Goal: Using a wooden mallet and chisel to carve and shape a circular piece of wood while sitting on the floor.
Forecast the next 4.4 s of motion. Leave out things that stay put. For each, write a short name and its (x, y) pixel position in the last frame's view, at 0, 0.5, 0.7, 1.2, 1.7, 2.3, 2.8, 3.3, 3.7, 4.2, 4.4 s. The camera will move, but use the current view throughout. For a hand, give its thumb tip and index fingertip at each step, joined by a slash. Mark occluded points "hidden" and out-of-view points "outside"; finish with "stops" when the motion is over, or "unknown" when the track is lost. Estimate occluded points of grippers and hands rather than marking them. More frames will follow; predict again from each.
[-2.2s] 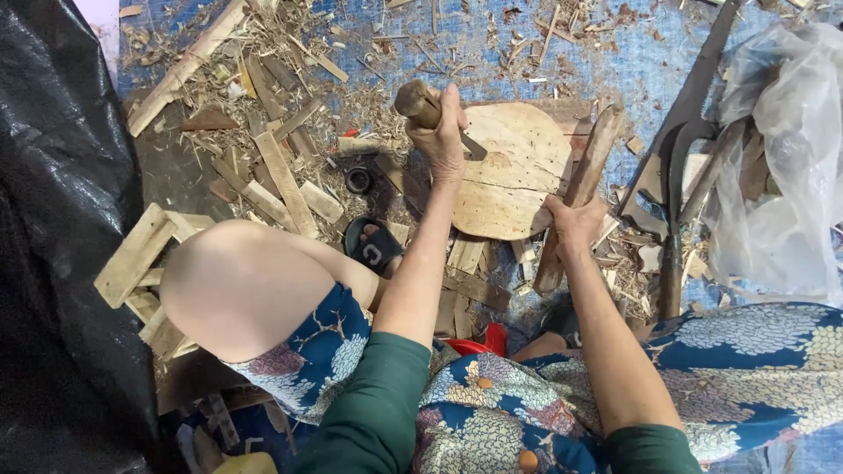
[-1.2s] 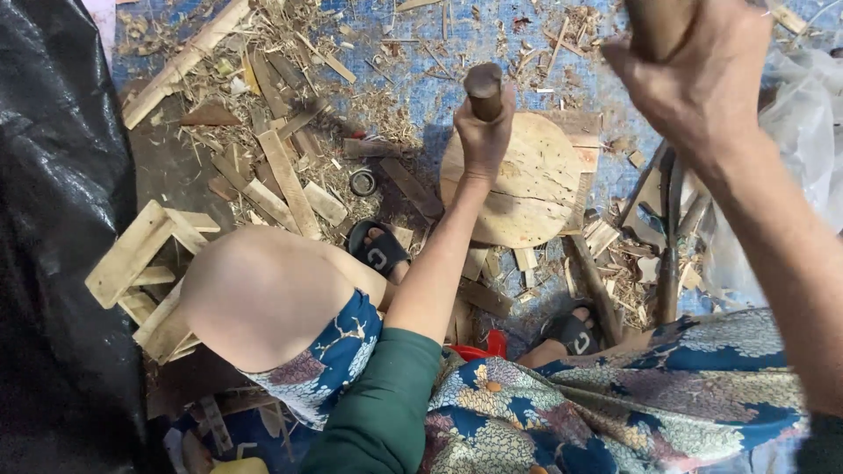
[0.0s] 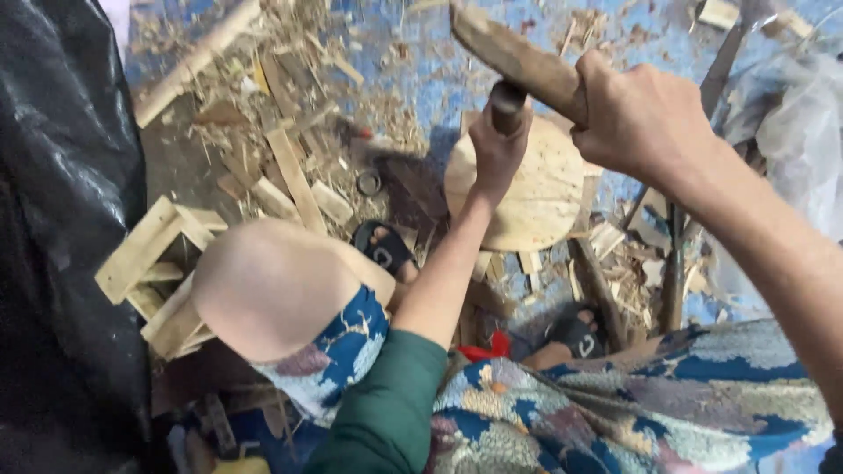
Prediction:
wooden-handled chisel: (506, 113) (508, 123) (506, 118) (474, 117) (564, 202) (569, 198) (564, 186) (553, 172) (546, 171) (542, 170) (539, 167)
wooden club mallet: (580, 97) (579, 113) (568, 112) (619, 201) (569, 256) (565, 253) (576, 246) (644, 269) (599, 238) (691, 294) (598, 229)
left hand: (531, 112)/(521, 95) (532, 124)/(522, 110) (525, 131)/(519, 113) (502, 103)/(497, 115) (599, 197)/(592, 199) (624, 202)/(608, 206) (605, 182)/(595, 186) (590, 154)/(576, 170) (573, 158)/(573, 160) (584, 166)/(569, 159) (575, 157)/(564, 156)
right hand: (593, 119)/(605, 92) (597, 128)/(604, 110) (580, 150)/(595, 106) (589, 200)/(609, 195) (552, 237)/(569, 241) (546, 235)/(561, 235) (553, 240)/(578, 241) (605, 239)/(593, 266) (564, 250)/(593, 241) (636, 251)/(652, 248) (565, 252)/(593, 236)

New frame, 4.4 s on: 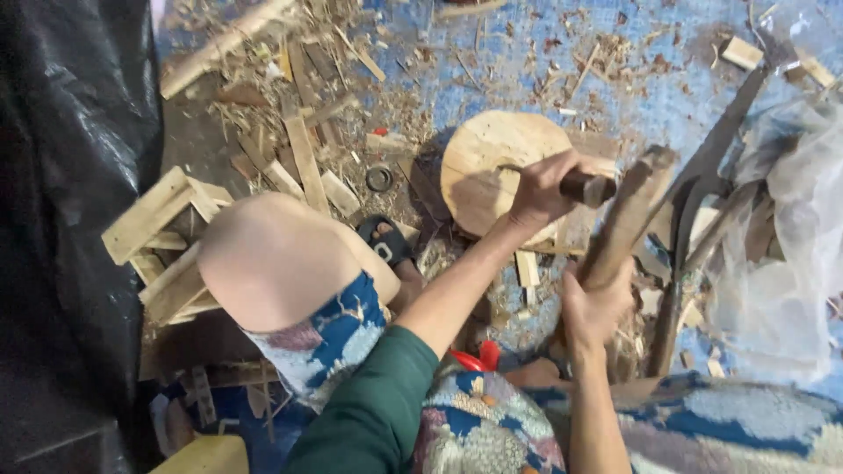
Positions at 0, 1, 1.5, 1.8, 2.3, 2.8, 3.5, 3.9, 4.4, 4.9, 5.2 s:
wooden-handled chisel: (560, 182) (558, 194) (555, 212) (560, 191) (558, 162) (555, 165) (552, 197) (570, 208) (539, 155) (474, 130) (480, 119)
wooden club mallet: (610, 250) (622, 259) (588, 251) (586, 255) (653, 243) (684, 272) (641, 247) (623, 256) (603, 247) stops
left hand: (597, 176)/(586, 173) (588, 179)/(584, 179) (595, 217)/(580, 218) (600, 186)/(583, 194) (591, 159)/(580, 158) (577, 165)/(571, 165) (580, 193)/(575, 189) (614, 223)/(602, 213) (567, 149)/(562, 149) (497, 99)/(491, 113) (507, 102)/(500, 108)
right hand: (574, 269)/(604, 257) (576, 265)/(606, 250) (560, 249)/(580, 243) (558, 257)/(582, 248) (620, 243)/(606, 246) (615, 251)/(637, 256) (588, 249)/(615, 246) (588, 247)/(610, 247) (569, 248)/(592, 243) stops

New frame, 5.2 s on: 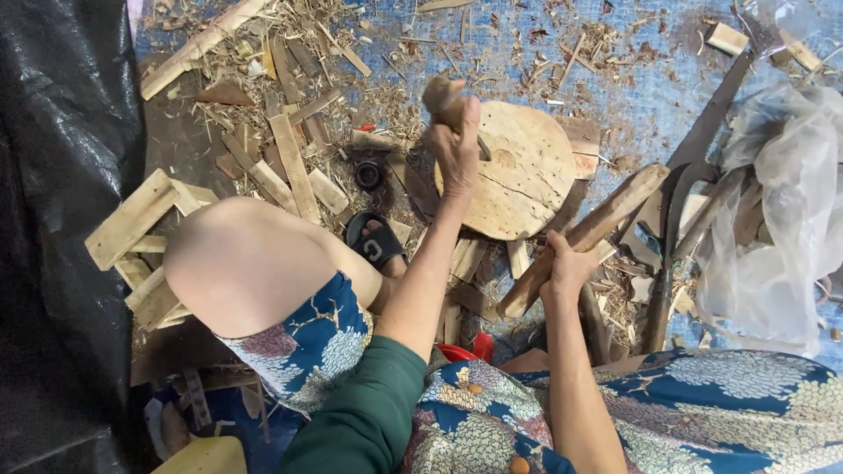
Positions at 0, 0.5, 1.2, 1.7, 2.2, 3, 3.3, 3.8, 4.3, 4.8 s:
wooden-handled chisel: (453, 113) (452, 129) (449, 134) (449, 133) (459, 136) (469, 150) (471, 142) (474, 142) (478, 153) (435, 155)
wooden club mallet: (585, 238) (582, 237) (582, 238) (580, 238) (577, 228) (518, 137) (522, 134) (535, 125) (551, 148) (602, 209)
left hand: (478, 94)/(473, 101) (489, 105)/(475, 104) (461, 100)/(454, 118) (466, 98)/(460, 117) (489, 110)/(480, 130) (499, 135)/(489, 128) (495, 141)/(488, 131) (506, 138)/(495, 128) (491, 138)/(479, 125) (424, 125)/(419, 135)
right hand: (554, 235)/(573, 234) (555, 233)/(572, 233) (554, 234)/(572, 234) (553, 233)/(570, 233) (546, 230)/(567, 223) (526, 126)/(535, 109) (532, 126)/(542, 109) (531, 113)/(546, 103) (542, 131)/(547, 124) (572, 217)/(592, 205)

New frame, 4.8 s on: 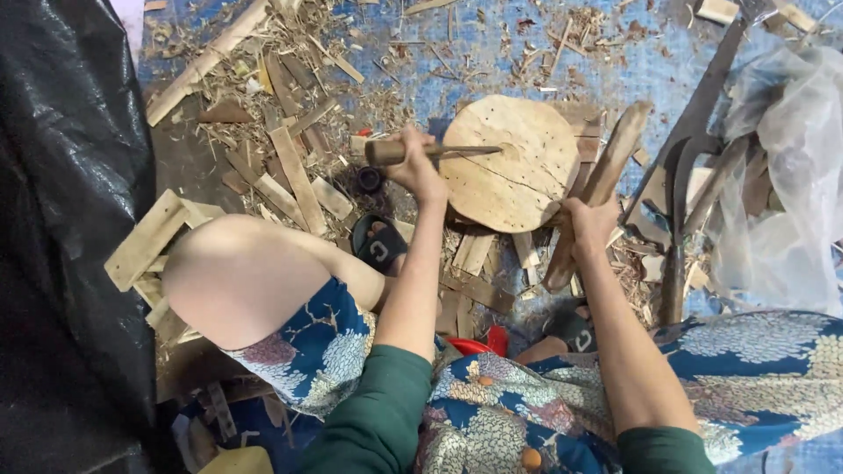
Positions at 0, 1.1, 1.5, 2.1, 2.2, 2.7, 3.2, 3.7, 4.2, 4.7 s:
wooden-handled chisel: (424, 151) (486, 117) (489, 128) (500, 136) (498, 127) (498, 153) (483, 168) (483, 159) (495, 149) (502, 132)
wooden club mallet: (597, 195) (625, 86) (564, 132) (571, 134) (564, 91) (568, 152) (565, 173) (562, 166) (573, 151) (579, 135)
left hand: (412, 123)/(407, 133) (514, 108)/(504, 106) (510, 123)/(506, 114) (517, 130)/(515, 133) (522, 127)/(516, 123) (520, 149)/(520, 140) (507, 167)/(505, 150) (503, 168)/(499, 161) (511, 157)/(518, 148) (526, 137)/(518, 125)
right hand: (567, 205)/(587, 191) (586, 119)/(596, 93) (566, 141)/(569, 120) (563, 131)/(574, 115) (560, 133)/(565, 98) (568, 169)/(577, 143) (555, 172)/(559, 156) (565, 181)/(568, 151) (568, 163)/(581, 141) (580, 166)/(595, 135)

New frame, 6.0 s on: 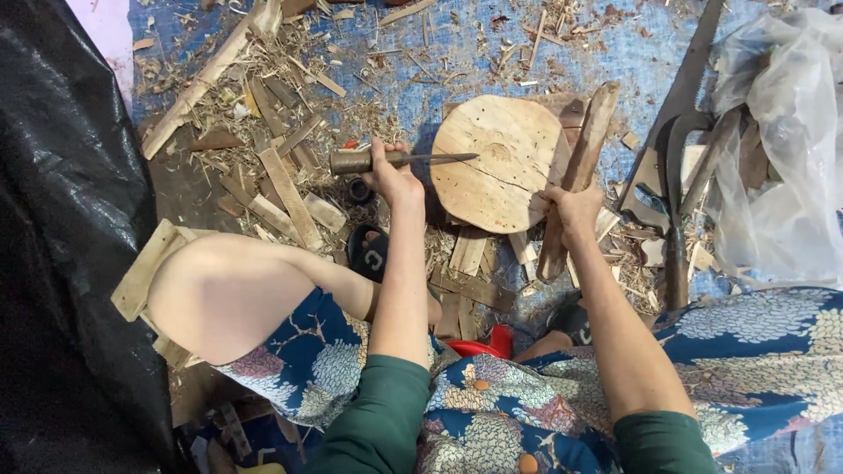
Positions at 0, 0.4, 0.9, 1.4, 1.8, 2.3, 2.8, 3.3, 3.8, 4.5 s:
wooden-handled chisel: (393, 159) (427, 145) (562, 194) (507, 156) (485, 149) (482, 153) (441, 153) (431, 195) (437, 191) (453, 117)
wooden club mallet: (578, 180) (580, 179) (597, 175) (586, 184) (583, 189) (582, 194) (577, 196) (580, 197) (576, 202) (562, 207)
round wooden disc: (499, 163) (499, 163) (499, 163) (499, 163) (499, 163) (499, 163) (499, 163) (500, 167) (500, 169) (520, 155)
left hand: (372, 136)/(373, 149) (442, 110)/(431, 120) (595, 202)/(594, 190) (538, 140)/(531, 145) (516, 129)/(506, 141) (509, 120)/(500, 133) (453, 112)/(440, 125) (434, 152)/(415, 164) (442, 149)/(434, 150) (484, 119)/(472, 118)
right hand: (551, 191)/(566, 182) (551, 191)/(568, 182) (547, 190)/(558, 184) (543, 193)/(564, 182) (546, 195)/(564, 186) (544, 197)/(563, 187) (542, 198)/(561, 189) (542, 201)/(562, 190) (540, 212)/(560, 200) (530, 216)/(548, 205)

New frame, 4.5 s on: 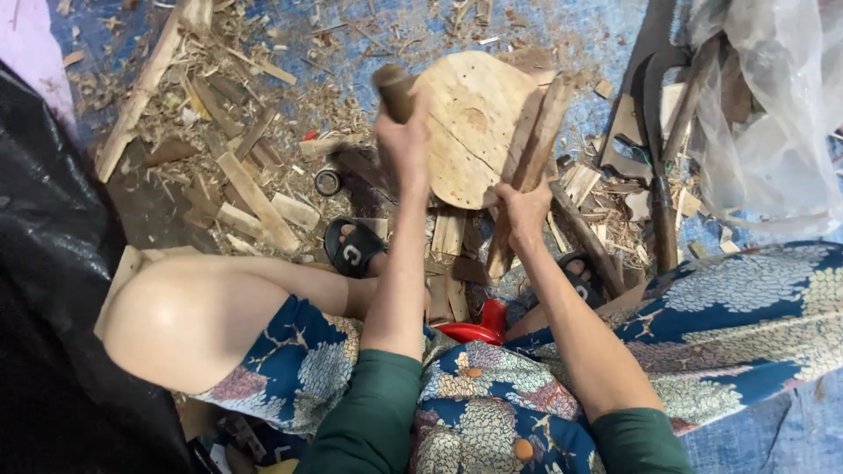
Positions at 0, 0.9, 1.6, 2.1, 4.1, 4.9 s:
wooden-handled chisel: (398, 100) (535, 164) (518, 125) (499, 99) (464, 143) (455, 143)
wooden club mallet: (529, 175) (595, 198) (615, 172) (616, 146) (498, 205) (498, 205)
round wooden disc: (474, 129) (464, 145) stops
left hand: (430, 97)/(419, 98) (593, 188)/(568, 166) (555, 99)/(536, 117) (526, 89)/(516, 88) (492, 127)/(482, 143) (483, 113)/(473, 137)
right hand: (498, 190)/(515, 176) (549, 189)/(586, 185) (564, 185)/(608, 165) (580, 170)/(579, 175) unknown

